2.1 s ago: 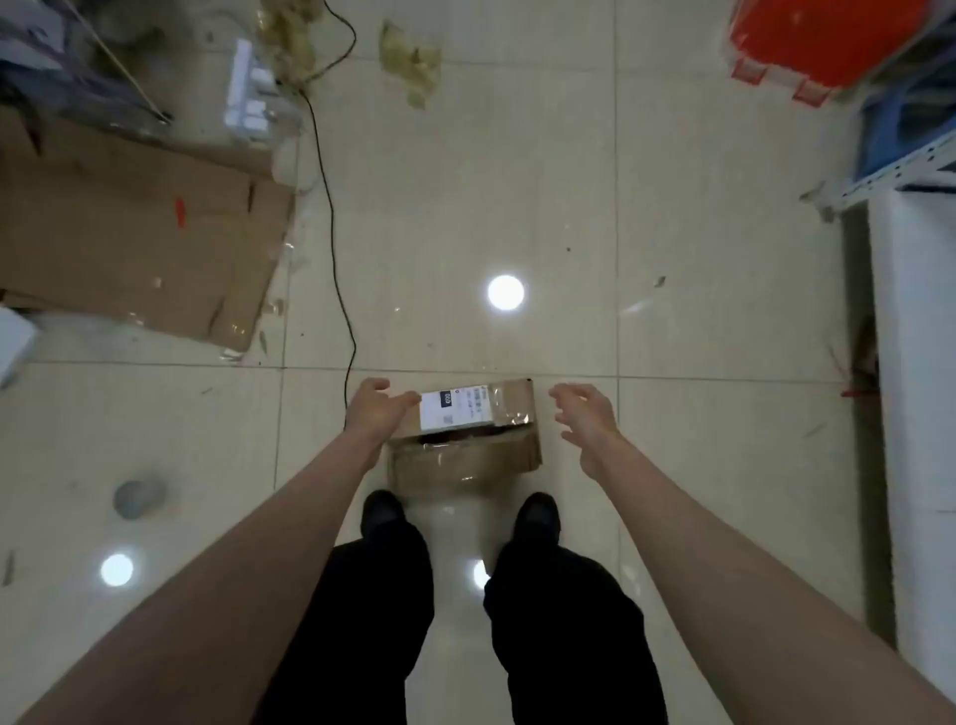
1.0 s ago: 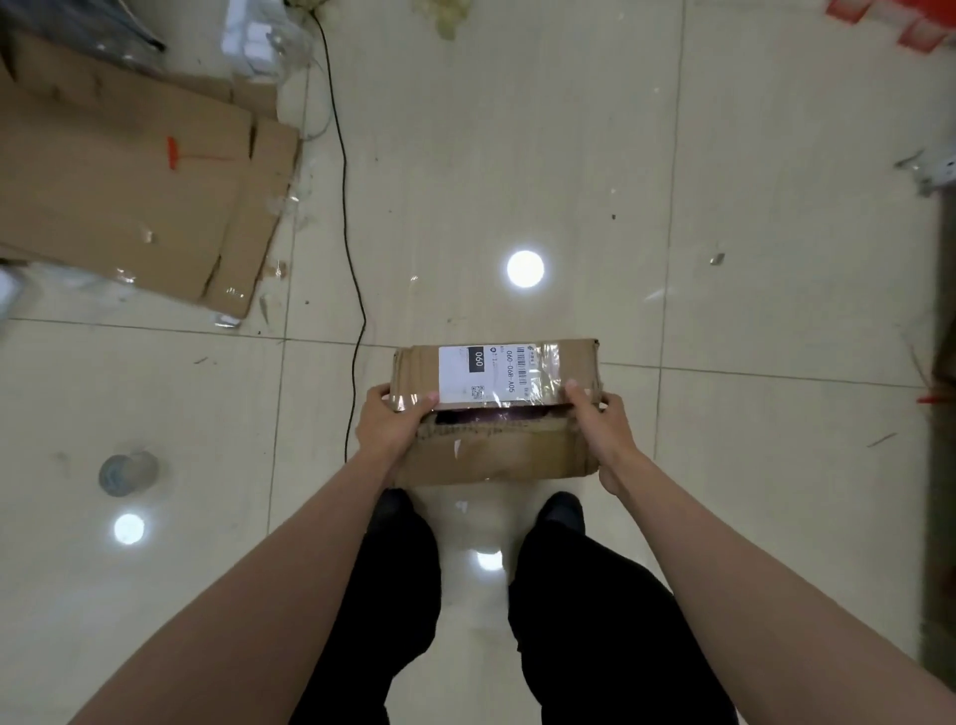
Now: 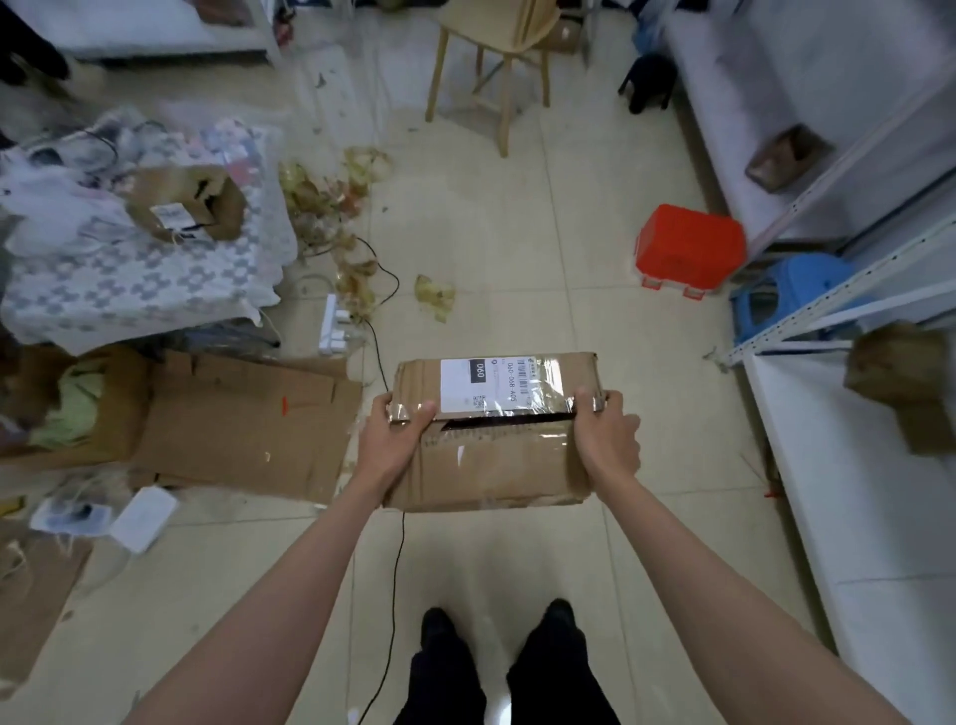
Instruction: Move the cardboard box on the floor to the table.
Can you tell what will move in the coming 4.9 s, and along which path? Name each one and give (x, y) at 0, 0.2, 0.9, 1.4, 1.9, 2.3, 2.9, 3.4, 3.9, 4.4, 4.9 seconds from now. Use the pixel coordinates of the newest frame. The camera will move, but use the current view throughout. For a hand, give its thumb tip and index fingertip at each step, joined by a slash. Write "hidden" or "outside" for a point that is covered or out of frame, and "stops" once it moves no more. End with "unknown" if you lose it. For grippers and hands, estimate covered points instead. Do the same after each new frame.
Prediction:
cardboard box with white shipping label: (494, 431) (493, 382) outside outside outside outside outside outside outside outside outside
left hand: (433, 401)/(398, 392) (430, 341)/(397, 337) outside outside outside outside outside outside outside outside outside
right hand: (588, 387)/(600, 399) (583, 335)/(598, 349) outside outside outside outside outside outside outside outside outside

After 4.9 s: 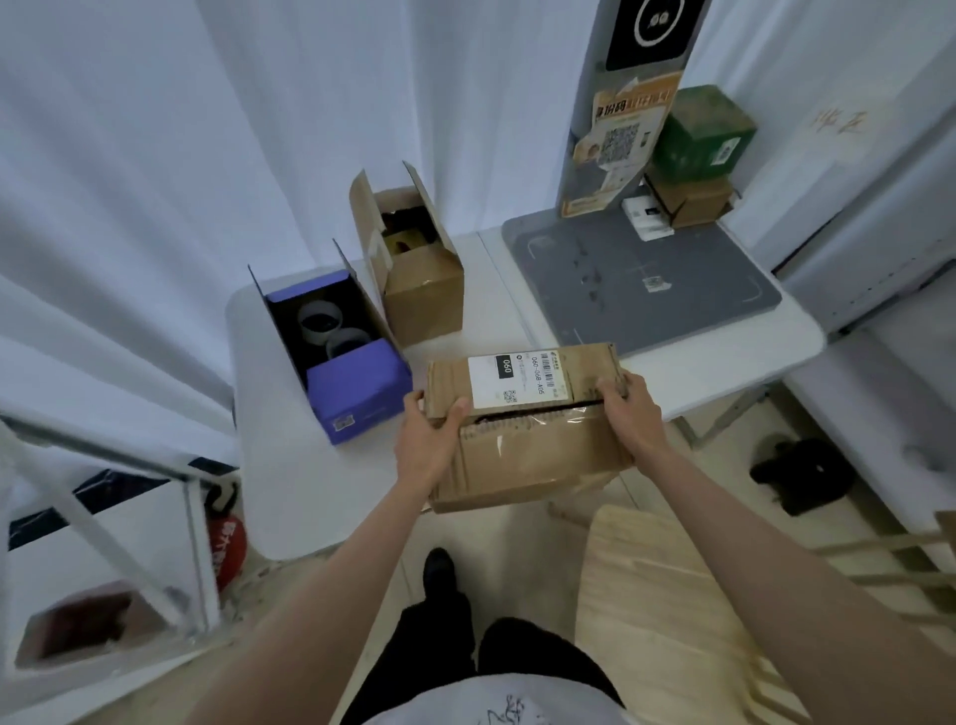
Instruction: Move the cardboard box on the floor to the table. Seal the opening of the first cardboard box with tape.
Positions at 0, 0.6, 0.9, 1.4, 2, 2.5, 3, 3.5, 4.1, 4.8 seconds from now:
cardboard box with white shipping label: (526, 425) (517, 370) (500, 359) (505, 357) stops
yellow tape roll: (615, 400) (615, 400) (615, 400) (605, 394) (623, 272) (521, 176) (490, 243) (549, 257) (594, 272) (616, 271)
left hand: (465, 396)/(429, 393) (471, 339)/(429, 338) (463, 325)/(422, 335) (471, 318)/(423, 317) (541, 269)/(523, 256) (506, 158)/(487, 152) (477, 206)/(462, 206) (515, 219)/(515, 228) (560, 250)/(556, 243) (570, 248)/(561, 230)
right hand: (601, 377)/(617, 373) (589, 305)/(590, 313) (593, 292)/(579, 313) (622, 372)/(623, 355) (646, 275)/(649, 263) (525, 196)/(543, 177) (488, 242)/(501, 226) (537, 255)/(551, 232) (576, 281)/(593, 254) (607, 267)/(620, 246)

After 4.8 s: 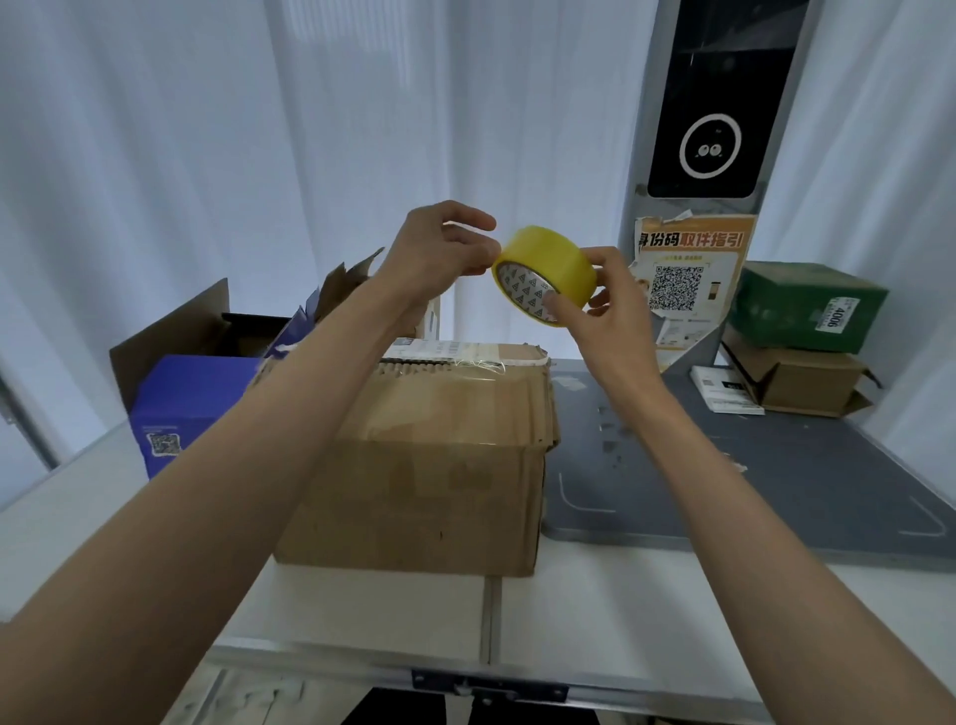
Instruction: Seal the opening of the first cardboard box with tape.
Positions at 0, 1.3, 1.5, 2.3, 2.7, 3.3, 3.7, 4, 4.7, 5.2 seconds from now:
yellow tape roll: (544, 275) (581, 297) (583, 297) (590, 298) (607, 304) (600, 295) (619, 307) (618, 315) (596, 273) (560, 322)
left hand: (492, 251)/(489, 231) (529, 264)/(533, 265) (527, 262)/(536, 263) (516, 253)/(520, 264) (545, 278)/(558, 266) (546, 257)/(546, 259) (537, 275)/(558, 245) (538, 269)/(606, 265) (548, 219)/(550, 223) (507, 282)/(512, 285)
right hand: (548, 291)/(571, 262) (590, 287)/(578, 270) (592, 286)/(580, 266) (597, 290)/(590, 267) (603, 308)/(606, 272) (602, 307)/(612, 271) (624, 315)/(619, 282) (606, 315)/(598, 283) (623, 279)/(600, 281) (533, 442)/(519, 445)

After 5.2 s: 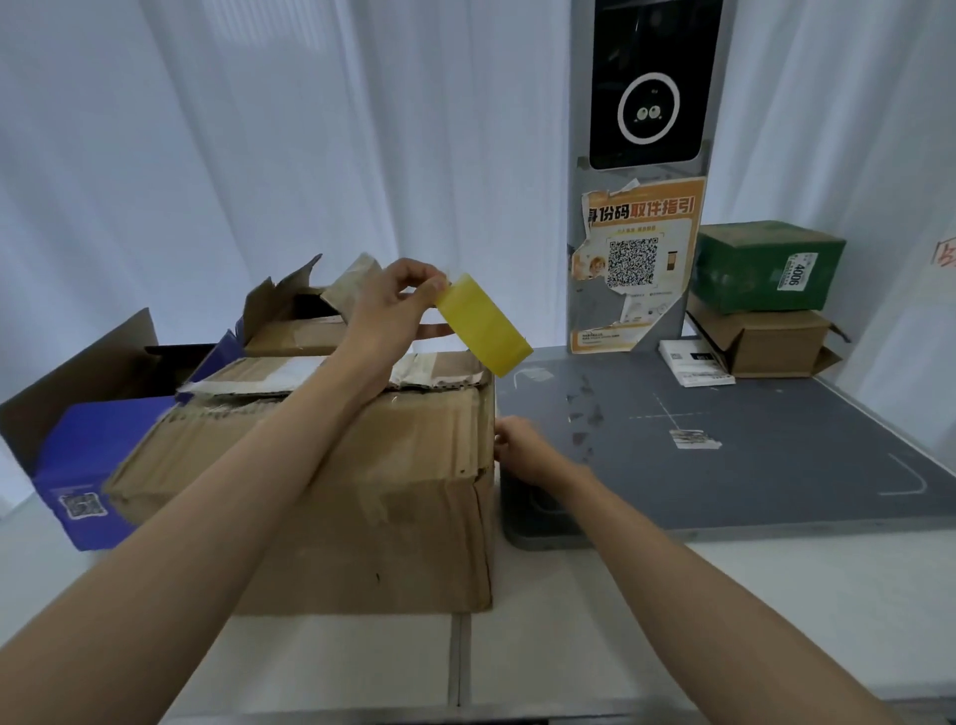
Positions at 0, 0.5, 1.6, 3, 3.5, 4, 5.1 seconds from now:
cardboard box with white shipping label: (344, 486) (344, 486) (344, 486) (302, 524) (293, 535) (293, 511) (362, 485)
yellow tape roll: (484, 324) (468, 327) (461, 326) (381, 337) (377, 342) (362, 326) (397, 317)
left hand: (435, 281)/(443, 284) (421, 282)/(430, 288) (410, 286)/(419, 294) (335, 292)/(343, 300) (332, 298)/(337, 305) (309, 287)/(313, 293) (357, 272)/(361, 274)
right hand: (496, 445)/(483, 451) (465, 460)/(458, 447) unknown

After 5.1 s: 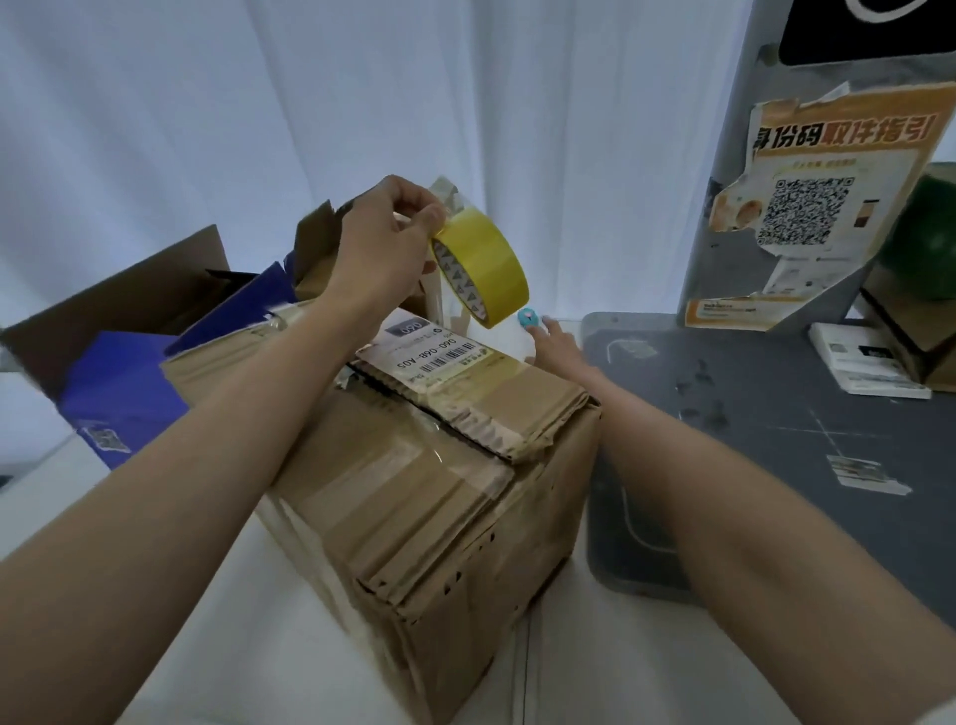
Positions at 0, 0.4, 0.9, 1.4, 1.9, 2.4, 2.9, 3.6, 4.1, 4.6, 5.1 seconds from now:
cardboard box with white shipping label: (418, 486) (429, 471) (421, 461) (415, 473) stops
yellow tape roll: (480, 268) (496, 267) (510, 273) (542, 270) (675, 312) (650, 325) (720, 411) (700, 463) (692, 441) (684, 434) (687, 435)
small teal cutter: (527, 318) (544, 301) (575, 267) (635, 202) (731, 232) (674, 224) (817, 369) (772, 400) (830, 390) (771, 365) (740, 366)
left hand: (434, 202)/(438, 204) (456, 206)/(457, 209) (468, 216)/(469, 220) (476, 214)/(480, 218) (538, 223)/(548, 235) (496, 204)/(504, 215) (732, 286)/(722, 258) (707, 420)/(744, 290) (692, 404)/(731, 279) (688, 396)/(730, 267) (691, 394)/(721, 268)
right hand: (530, 359)/(531, 325) (521, 332)/(523, 319) (529, 302)/(526, 296) (579, 197)/(575, 243) (664, 249)/(733, 281) (623, 257)/(698, 276) (722, 379)/(772, 396) (713, 394)/(707, 409) (784, 374)/(791, 397) (769, 370)/(759, 367) (740, 372)/(735, 351)

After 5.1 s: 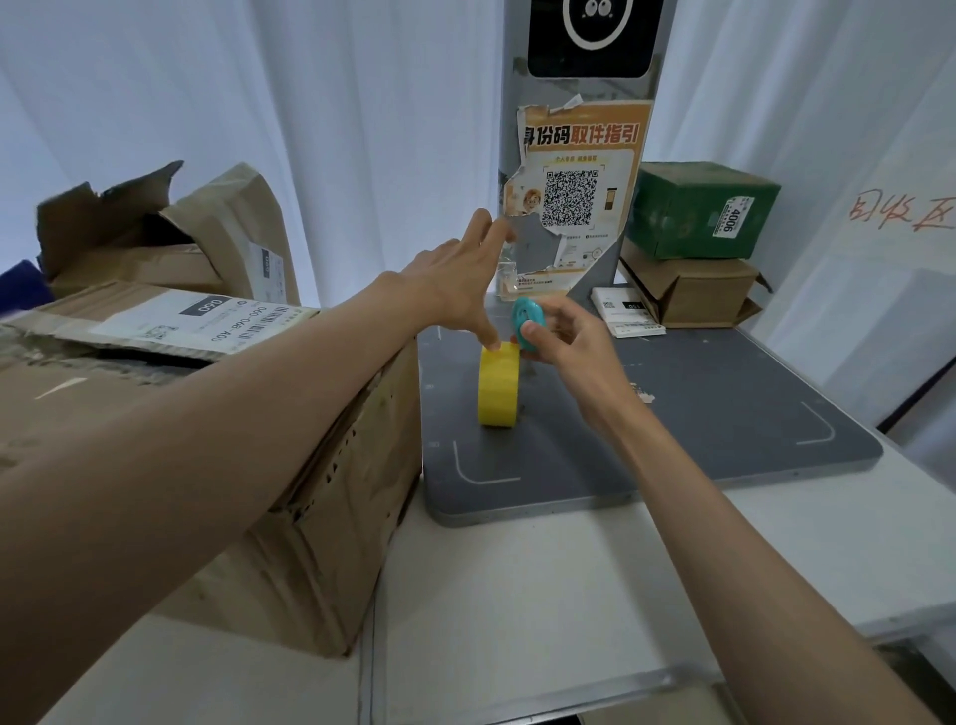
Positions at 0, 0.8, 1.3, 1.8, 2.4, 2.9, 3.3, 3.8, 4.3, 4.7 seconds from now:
small teal cutter: (527, 318) (527, 325) (527, 324) (545, 334) (539, 379) (543, 366) (533, 367) (538, 368) (542, 364) (534, 386)
left hand: (497, 349)/(505, 240) (499, 359)/(502, 246) (502, 358)/(503, 246) (502, 360)/(499, 247) (508, 357)/(500, 245) (514, 279)/(511, 247) (511, 274)/(507, 247) (542, 229)/(509, 230) (506, 360)/(497, 347) (503, 345)/(496, 336)
right hand: (527, 323)/(523, 307) (516, 334)/(521, 323) (520, 330)/(520, 317) (532, 343)/(535, 332) (498, 344)/(495, 333) (503, 353)/(495, 350) (493, 363)/(485, 350) (499, 364)/(489, 351) (505, 350)/(515, 350) (488, 367)/(505, 365)

